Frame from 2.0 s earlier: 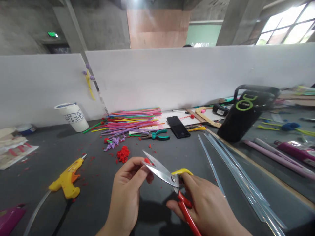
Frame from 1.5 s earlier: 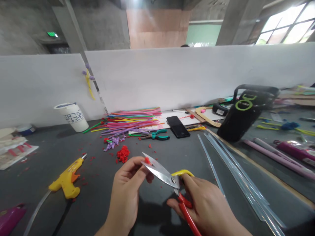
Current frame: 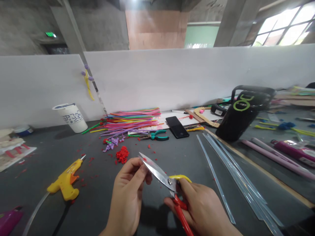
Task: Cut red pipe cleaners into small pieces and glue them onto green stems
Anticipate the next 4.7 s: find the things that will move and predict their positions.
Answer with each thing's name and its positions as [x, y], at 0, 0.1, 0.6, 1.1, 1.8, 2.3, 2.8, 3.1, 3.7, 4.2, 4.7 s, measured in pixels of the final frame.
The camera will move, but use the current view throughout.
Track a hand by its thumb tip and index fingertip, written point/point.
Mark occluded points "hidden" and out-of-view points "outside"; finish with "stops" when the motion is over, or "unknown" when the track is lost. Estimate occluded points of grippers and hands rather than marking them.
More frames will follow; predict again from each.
scissors with red and yellow handles: [170, 183] [170, 183] [177, 166] [182, 158] [174, 164] [177, 167] [175, 184] [175, 184] [175, 185] [174, 182] [181, 159]
small red pipe cleaner piece: [145, 161] [145, 161] [161, 170] [171, 184] [170, 183] [156, 169] [150, 165] [149, 165] [148, 164] [148, 163] [173, 188]
left hand: [145, 165]/[146, 165] [145, 166]/[146, 165] [164, 174]/[163, 177] [173, 188]/[171, 195] [172, 186]/[169, 188] [159, 171]/[158, 176] [152, 168]/[153, 170] [150, 167]/[151, 168] [150, 167]/[151, 170] [151, 167]/[150, 167] [176, 192]/[173, 196]
right hand: [167, 197]/[178, 196] [167, 197]/[179, 196] [173, 182]/[177, 189] [172, 179]/[171, 179] [174, 184]/[176, 186] [168, 191]/[178, 185] [170, 206]/[177, 186] [171, 203]/[178, 187] [170, 199]/[181, 192] [171, 196]/[186, 198] [174, 184]/[174, 185]

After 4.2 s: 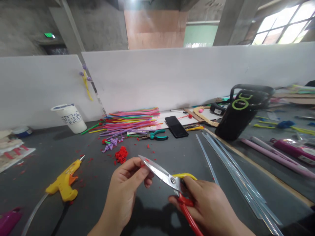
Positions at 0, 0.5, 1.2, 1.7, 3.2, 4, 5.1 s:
scissors with red and yellow handles: [173, 182] [180, 159] [177, 163] [175, 163] [174, 185] [173, 185] [176, 165]
small red pipe cleaner piece: [146, 163] [171, 188] [173, 187] [172, 186] [149, 164] [148, 164] [171, 185]
left hand: [149, 167]/[149, 167] [175, 192]/[171, 196] [173, 190]/[170, 189] [174, 188]/[171, 192] [151, 167]/[151, 169] [149, 167]/[148, 170] [172, 183]/[171, 190]
right hand: [170, 196]/[185, 198] [173, 184]/[172, 185] [176, 186]/[177, 186] [173, 184]/[175, 186] [169, 202]/[180, 195] [167, 201]/[180, 201] [171, 185]/[174, 188]

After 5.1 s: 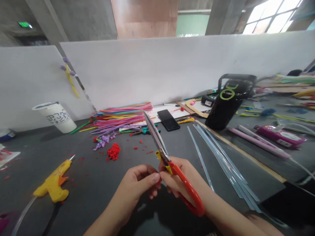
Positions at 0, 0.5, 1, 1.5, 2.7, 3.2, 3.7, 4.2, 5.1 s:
scissors with red and yellow handles: [164, 157] [162, 157] [161, 169] [162, 173] [165, 168] [160, 156] [172, 145] [167, 150] [163, 167]
small red pipe cleaner piece: [160, 176] [149, 170] [139, 164] [136, 158] [139, 161] [148, 167] [158, 174] [156, 171] [137, 159]
left hand: [160, 174]/[160, 181] [157, 179]/[159, 179] [142, 165]/[143, 166] [137, 166]/[140, 165] [142, 164]/[140, 168] [154, 180]/[156, 187] [160, 178]/[155, 181] [158, 173]/[154, 178] [139, 161]/[137, 162]
right hand: [160, 177]/[163, 179] [163, 176]/[166, 178] [157, 194]/[168, 180] [160, 186]/[171, 181] [162, 181]/[173, 184] [162, 178]/[161, 178] [162, 160]/[166, 166] [159, 166]/[162, 171] [155, 192]/[167, 180]

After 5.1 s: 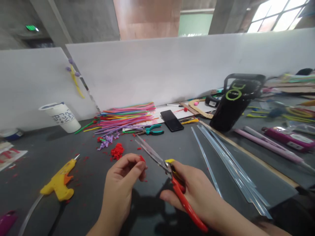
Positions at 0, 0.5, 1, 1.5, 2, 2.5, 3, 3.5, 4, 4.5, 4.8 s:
scissors with red and yellow handles: [168, 168] [169, 175] [167, 176] [168, 176] [175, 158] [174, 149] [169, 158] [170, 154] [168, 176] stops
small red pipe cleaner piece: [142, 159] [140, 159] [139, 159] [140, 159] [157, 170] [165, 177] [162, 179] [157, 170] [143, 159] [141, 158] [140, 157]
left hand: [144, 162]/[142, 163] [141, 163]/[141, 164] [140, 163]/[141, 163] [140, 163]/[140, 162] [156, 173]/[157, 177] [163, 176]/[169, 184] [162, 180]/[161, 185] [160, 173]/[158, 177] [144, 164]/[146, 166] [141, 163]/[143, 165] [142, 162]/[142, 164]
right hand: [161, 194]/[172, 182] [163, 194]/[177, 185] [162, 194]/[174, 185] [162, 191]/[176, 186] [168, 174]/[174, 181] [165, 170]/[167, 175] [163, 176]/[166, 178] [163, 175]/[169, 176] [162, 197]/[175, 187] [161, 190]/[174, 186] [163, 189]/[174, 186]

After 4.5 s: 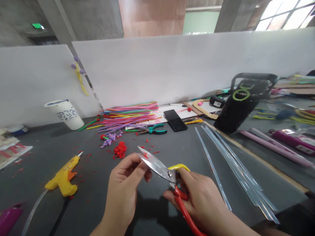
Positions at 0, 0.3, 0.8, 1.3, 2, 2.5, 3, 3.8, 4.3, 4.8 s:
scissors with red and yellow handles: [170, 175] [170, 175] [170, 176] [180, 159] [175, 146] [183, 143] [173, 148] [171, 149] [168, 152] [169, 170]
small red pipe cleaner piece: [146, 157] [145, 156] [145, 156] [153, 162] hidden hidden hidden hidden hidden hidden
small red pipe cleaner piece: hidden hidden hidden hidden hidden hidden [164, 169] [162, 171] [162, 170] [147, 159]
left hand: [146, 162]/[147, 164] [146, 161]/[147, 163] [147, 162]/[148, 165] [156, 164]/[154, 167] [117, 149]/[118, 153] [144, 148]/[144, 146] [166, 169]/[164, 174] [165, 176]/[162, 179] [162, 172]/[162, 174] [148, 160]/[146, 160]
right hand: [165, 190]/[178, 186] [167, 188]/[178, 186] [166, 188]/[176, 187] [173, 170]/[179, 180] [170, 159]/[176, 167] [176, 154]/[183, 163] [167, 166]/[169, 168] [164, 165]/[165, 168] [163, 166]/[166, 170] [164, 189]/[173, 177]

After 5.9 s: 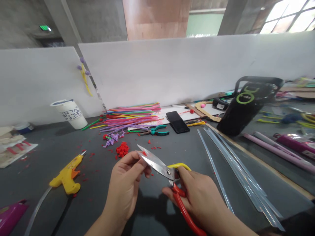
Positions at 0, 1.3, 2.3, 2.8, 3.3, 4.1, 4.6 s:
scissors with red and yellow handles: [169, 173] [179, 153] [173, 168] [175, 177] stops
small red pipe cleaner piece: [145, 155] [169, 178] [151, 158] stops
left hand: [147, 158]/[146, 160] [171, 182]/[169, 186] [154, 162]/[151, 165] [153, 163]/[152, 163] stops
right hand: [167, 183]/[177, 183] [170, 173]/[170, 175] [166, 189]/[176, 180] [169, 195]/[180, 185] [169, 193]/[181, 187] [169, 192]/[182, 189] [171, 191]/[184, 189]

